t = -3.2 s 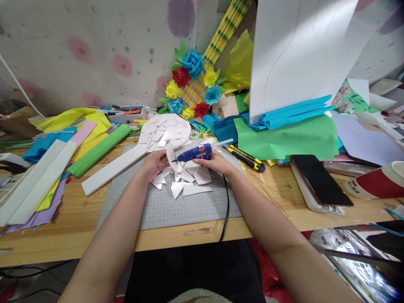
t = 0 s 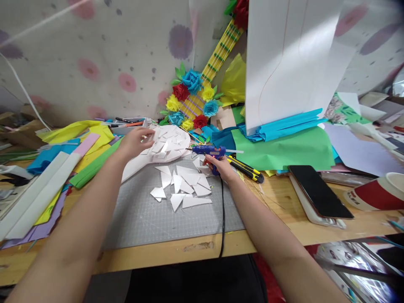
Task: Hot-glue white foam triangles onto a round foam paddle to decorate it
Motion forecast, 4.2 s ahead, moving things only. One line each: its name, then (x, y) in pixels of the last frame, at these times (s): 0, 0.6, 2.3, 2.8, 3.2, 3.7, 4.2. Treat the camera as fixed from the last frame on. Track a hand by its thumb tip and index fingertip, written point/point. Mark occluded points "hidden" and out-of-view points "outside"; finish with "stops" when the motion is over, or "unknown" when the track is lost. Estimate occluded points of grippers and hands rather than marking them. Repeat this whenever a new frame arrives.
blue hot glue gun: (210, 151) (210, 152) (218, 148) (216, 148) (215, 149) (200, 161) (200, 161)
white foam triangle: hidden hidden hidden hidden (192, 180) (169, 163) (170, 163)
left hand: (155, 142)/(155, 135) (157, 150)/(158, 147) (145, 155)/(146, 144) (160, 165)/(161, 156) (194, 185)/(199, 176) (167, 158)/(170, 158) (169, 159)/(175, 160)
right hand: (205, 155)/(206, 162) (203, 156)/(206, 161) (211, 148)/(211, 157) (210, 148)/(211, 157) (209, 150)/(210, 159) (194, 167)/(199, 170) (193, 169)/(200, 172)

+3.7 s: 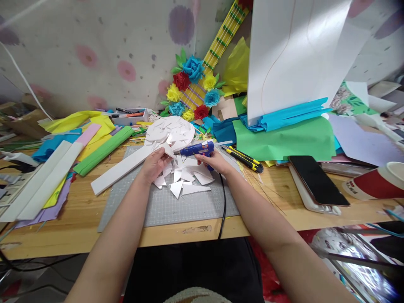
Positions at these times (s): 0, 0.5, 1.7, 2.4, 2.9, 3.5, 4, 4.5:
blue hot glue gun: (199, 150) (199, 150) (201, 148) (199, 151) (200, 149) (202, 147) (204, 145) (208, 142)
white foam triangle: (169, 151) (170, 152) (173, 156) (170, 156) (173, 160) (174, 156) (176, 156) (160, 134)
left hand: (166, 147)/(170, 147) (169, 148)/(175, 149) (171, 148)/(176, 154) (168, 147)/(173, 151) (172, 150)/(175, 155) (172, 148)/(177, 150) (174, 151)/(179, 152) (163, 137)/(160, 135)
right hand: (194, 155)/(198, 159) (193, 157)/(199, 160) (193, 155)/(200, 158) (193, 159)/(198, 160) (193, 156)/(200, 161) (195, 153)/(198, 157) (197, 151)/(199, 154) (201, 146)/(203, 149)

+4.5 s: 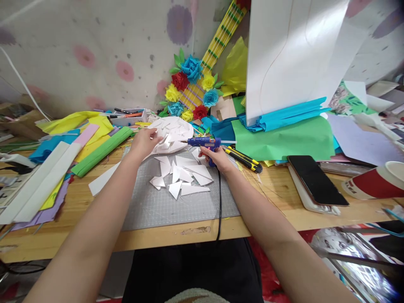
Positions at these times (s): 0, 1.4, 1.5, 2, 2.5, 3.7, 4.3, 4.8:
blue hot glue gun: (206, 143) (206, 143) (206, 144) (205, 144) (205, 143) (209, 140) (215, 137) (216, 138)
round white foam paddle: (166, 136) (166, 136) (166, 136) (166, 136) (166, 136) (165, 136) (151, 135) (127, 148)
left hand: (161, 138)/(159, 136) (161, 144)/(161, 141) (161, 145)/(161, 142) (161, 146)/(161, 142) (165, 144)/(164, 139) (152, 148)/(147, 136) (125, 160)/(116, 137) (89, 145)/(97, 124)
right hand: (200, 147)/(201, 150) (199, 147)/(201, 149) (199, 147)/(201, 150) (199, 147)/(201, 152) (198, 148)/(200, 152) (202, 143)/(203, 148) (208, 138)/(208, 147) (208, 138)/(208, 149)

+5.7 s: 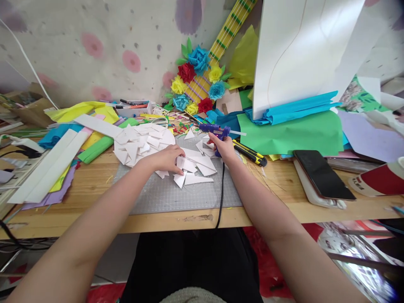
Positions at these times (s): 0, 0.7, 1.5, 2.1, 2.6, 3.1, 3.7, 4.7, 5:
blue hot glue gun: (217, 131) (208, 134) (200, 144) (203, 140) (203, 140) (201, 144) (209, 135) stops
white foam triangle: (181, 162) (175, 153) (172, 147) (176, 150) (172, 145) (172, 146) (164, 141) (136, 148) (132, 151)
left hand: (182, 173)/(184, 159) (179, 158)/(179, 150) (171, 141)/(173, 142) (175, 144)/(177, 145) (170, 141)/(172, 142) (171, 142)/(172, 142) (159, 135)/(162, 137) (140, 145)/(136, 146) (139, 152)/(139, 146)
right hand: (208, 133)/(209, 142) (201, 138)/(204, 143) (194, 151)/(201, 157) (196, 145)/(205, 154) (196, 145)/(206, 154) (195, 151)/(202, 154) (202, 139)/(204, 145) stops

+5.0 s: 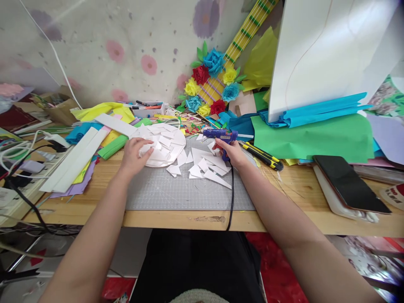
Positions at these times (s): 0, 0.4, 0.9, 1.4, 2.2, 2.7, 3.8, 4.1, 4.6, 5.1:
blue hot glue gun: (222, 136) (221, 136) (221, 136) (221, 136) (221, 137) (221, 136) (221, 135) (221, 135) (217, 139) (210, 144)
white foam triangle: (146, 148) (153, 156) (153, 156) (153, 156) (152, 154) (152, 153) hidden hidden hidden hidden
small white foam triangle: hidden hidden hidden hidden hidden hidden (191, 156) (182, 144) (176, 146) (179, 148)
left hand: (152, 150)/(153, 144) (157, 160)/(159, 152) (156, 160)/(157, 152) (155, 159)/(155, 151) (155, 157)/(155, 150) (155, 156)/(154, 146) (189, 161)/(196, 154) (184, 147)/(185, 139) (176, 141)/(176, 139) (180, 140)/(183, 143)
right hand: (214, 138)/(217, 145) (213, 139)/(216, 145) (214, 139)/(216, 145) (214, 140)/(217, 145) (214, 140)/(217, 144) (214, 139)/(217, 145) (214, 139)/(216, 144) (214, 139)/(216, 144) (210, 144)/(213, 147) (202, 151)/(208, 153)

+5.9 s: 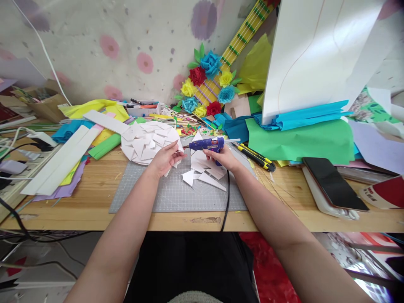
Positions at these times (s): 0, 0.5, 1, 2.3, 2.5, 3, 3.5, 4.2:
blue hot glue gun: (208, 145) (209, 145) (211, 142) (210, 144) (215, 139) (218, 138) stops
small white foam triangle: (181, 146) (182, 151) (183, 149) (182, 151) (182, 148) (153, 155) (156, 158) (152, 157)
left hand: (179, 145)/(181, 144) (183, 144)/(182, 152) (182, 143)/(184, 150) (184, 144)/(182, 153) (183, 144)/(181, 146) (158, 159)/(157, 153) (159, 163)/(158, 157) (155, 160)/(154, 154)
right hand: (202, 151)/(208, 155) (201, 151)/(209, 157) (203, 147)/(212, 155) (203, 149)/(213, 157) (208, 144)/(212, 152) (212, 140)/(214, 148) stops

